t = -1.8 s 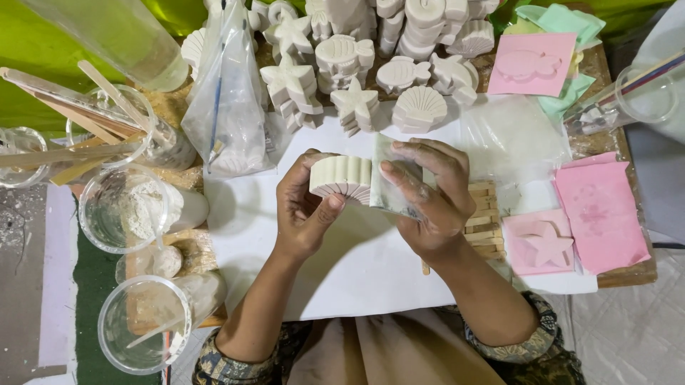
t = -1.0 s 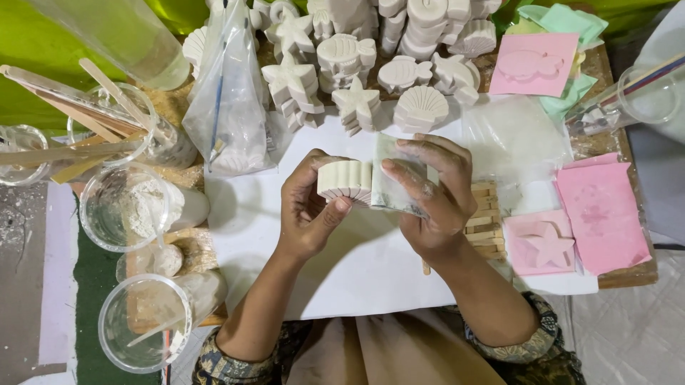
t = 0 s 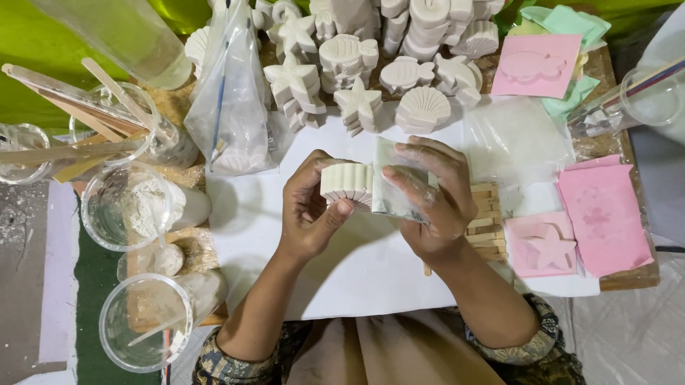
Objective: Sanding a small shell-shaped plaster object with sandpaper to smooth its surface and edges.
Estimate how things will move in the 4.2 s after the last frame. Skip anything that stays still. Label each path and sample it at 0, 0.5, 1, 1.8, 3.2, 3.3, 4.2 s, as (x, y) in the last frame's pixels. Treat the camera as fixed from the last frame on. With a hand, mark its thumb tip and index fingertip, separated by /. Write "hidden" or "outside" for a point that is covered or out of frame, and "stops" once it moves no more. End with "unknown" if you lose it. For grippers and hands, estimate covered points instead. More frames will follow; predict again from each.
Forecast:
folded piece of sandpaper: (398, 180) (398, 182) (403, 178) (401, 179) (423, 153) (419, 161) (398, 172)
right hand: (391, 182)/(380, 170) (387, 193)/(380, 174) (403, 177)/(393, 166) (397, 176)/(383, 172) (430, 149)/(411, 144) (421, 154)/(402, 153) (395, 180)/(387, 162)

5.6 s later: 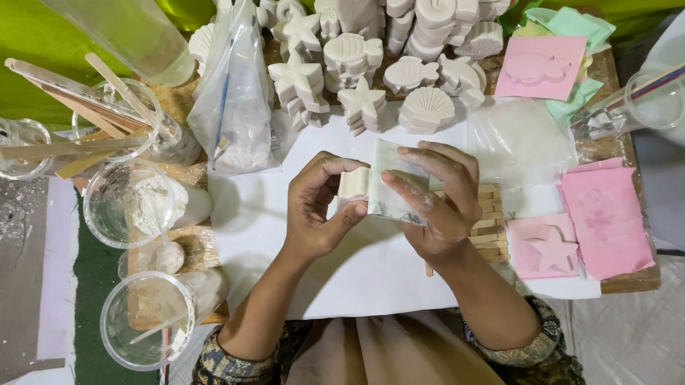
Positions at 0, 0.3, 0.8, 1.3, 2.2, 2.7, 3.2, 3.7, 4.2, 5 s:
white shell-shaped plaster piece: (355, 186) (356, 187) (362, 188) (357, 189) (349, 186) (348, 188) (348, 190) (358, 195) (367, 201) (369, 203)
folded piece of sandpaper: (397, 183) (399, 180) (405, 167) (411, 170) (404, 179) (405, 178) (404, 180) (407, 158) (401, 147) (401, 151)
left hand: (368, 204)/(362, 168) (367, 205)/(357, 168) (370, 209)/(345, 170) (371, 204)/(351, 169) (369, 206)/(342, 170) (366, 208)/(343, 172) (369, 211)/(348, 175) (369, 214)/(350, 176) (377, 226)/(363, 182) (383, 231)/(370, 186)
right hand: (387, 188)/(376, 175) (396, 185)/(379, 171) (409, 165)/(388, 157) (412, 167)/(395, 160) (398, 180)/(383, 174) (403, 175)/(388, 174) (400, 180)/(383, 174) (427, 162)/(411, 151) (401, 179)/(387, 178) (396, 192)/(389, 201)

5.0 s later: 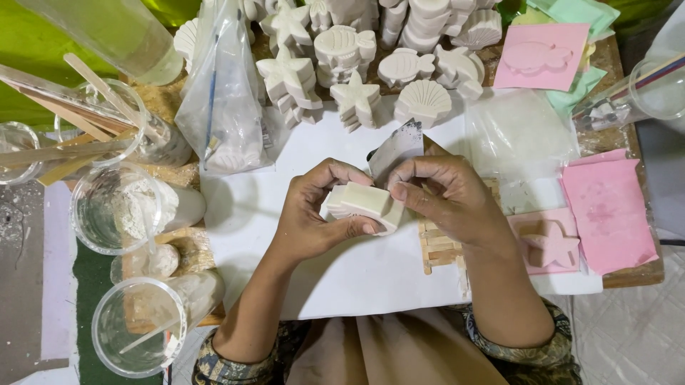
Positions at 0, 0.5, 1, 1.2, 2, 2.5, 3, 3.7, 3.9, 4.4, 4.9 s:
white shell-shaped plaster piece: (364, 204) (356, 195) (329, 163) (326, 164) (331, 170) (336, 176) (341, 180) (330, 178) (340, 189) (338, 185) (329, 173)
folded piece of sandpaper: (396, 150) (396, 131) (406, 142) (382, 165) (390, 162) (373, 164) (374, 165) (363, 180) (362, 171) (362, 174) (364, 181)
left hand: (378, 233)/(365, 186) (363, 217)/(344, 171) (323, 161)/(320, 149) (324, 164)/(318, 147) (327, 172)/(322, 154) (346, 186)/(328, 156) (357, 193)/(339, 158) (348, 188)/(331, 159) (358, 197)/(343, 164) (350, 186)/(342, 157) (337, 174)/(332, 149)
right hand: (391, 192)/(385, 201) (401, 151)/(385, 151) (419, 139)/(408, 137) (395, 160)/(386, 160) (397, 156)/(389, 149) (389, 162)/(372, 161) (389, 160)/(374, 162) (371, 177)/(359, 179) (373, 170)/(358, 168) (374, 168)/(356, 169) (374, 173)/(357, 174)

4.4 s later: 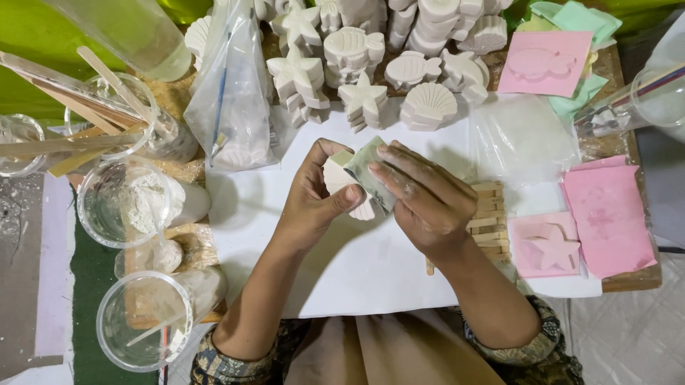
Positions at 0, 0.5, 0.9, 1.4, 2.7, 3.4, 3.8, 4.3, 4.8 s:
white shell-shaped plaster piece: (346, 183) (337, 170) (357, 181) (347, 177) stops
folded piece of sandpaper: (372, 171) (374, 178) (393, 155) (390, 172) (389, 173) (401, 171) (390, 173) (400, 173) (397, 176)
left hand: (359, 183)/(350, 155) (346, 172)/(340, 147) (370, 193)/(353, 152) (374, 196)/(351, 144) (381, 204)/(364, 161) (381, 206)/(364, 162) (381, 207)/(357, 160) (380, 205)/(362, 160) (376, 200)/(361, 161)
right hand: (385, 165)/(366, 166) (385, 170)/(368, 171) (407, 153)/(393, 148) (386, 167)/(384, 164) (378, 172)/(377, 161) (397, 173)/(391, 160) (379, 184)/(379, 161) (394, 177)/(386, 163) (385, 195)/(383, 168)

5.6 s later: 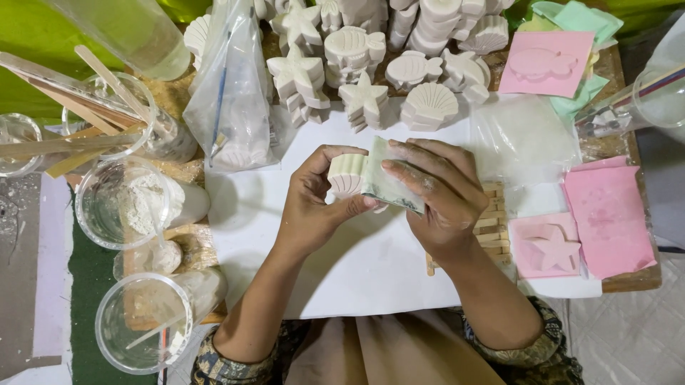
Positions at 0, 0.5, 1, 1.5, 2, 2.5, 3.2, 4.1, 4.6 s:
white shell-shaped plaster piece: (349, 176) (353, 174) (356, 177) (356, 180) (357, 177) (362, 147) (382, 159) (355, 142) (362, 147)
folded piece of sandpaper: (391, 175) (398, 177) (404, 179) (404, 175) (434, 139) (428, 123) (426, 125) (427, 152) (424, 142)
left hand: (387, 205)/(366, 158) (383, 199)/(363, 160) (382, 203)/(363, 166) (382, 202)/(371, 167) (371, 184)/(366, 160) (329, 165)/(346, 148) (349, 161)/(370, 155) (350, 168)/(337, 147) (356, 174)/(344, 153)
right hand: (383, 183)/(380, 165) (395, 183)/(388, 167) (396, 191)/(390, 169) (399, 176)/(389, 168) (434, 144)/(434, 128) (379, 178)/(405, 121) (374, 184)/(406, 132) (437, 163)/(459, 155) (419, 150)/(432, 135)

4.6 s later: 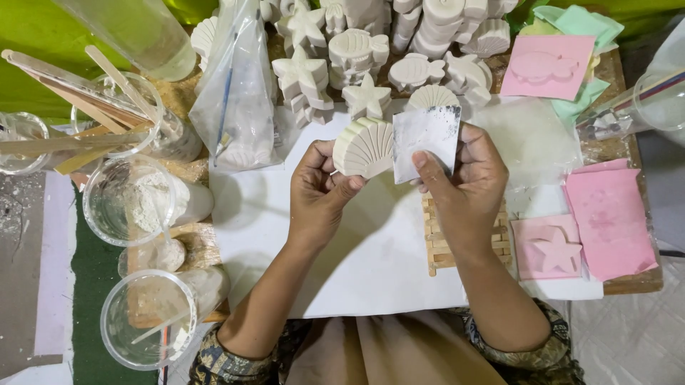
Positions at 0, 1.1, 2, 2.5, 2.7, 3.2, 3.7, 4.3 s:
white shell-shaped plaster piece: (365, 148) (366, 149) (378, 156) (375, 157) (370, 159) (365, 161) (362, 167) (369, 172)
folded piece of sandpaper: (426, 142) (417, 145) (429, 137) (422, 140) (414, 142) (402, 149) (397, 155) (404, 153)
left hand: (359, 173)/(346, 154) (366, 178)/(358, 147) (377, 183)/(371, 153) (378, 183)/(372, 155) (378, 182)/(371, 155) (376, 183)/(371, 154) (377, 184)/(360, 167) (381, 189)/(365, 172)
right hand: (421, 150)/(434, 136) (413, 158)/(454, 111) (425, 152)/(466, 105) (419, 155)/(457, 110) (412, 160)/(447, 115) (406, 163)/(431, 125) (403, 167)/(426, 131) (412, 164)/(437, 130)

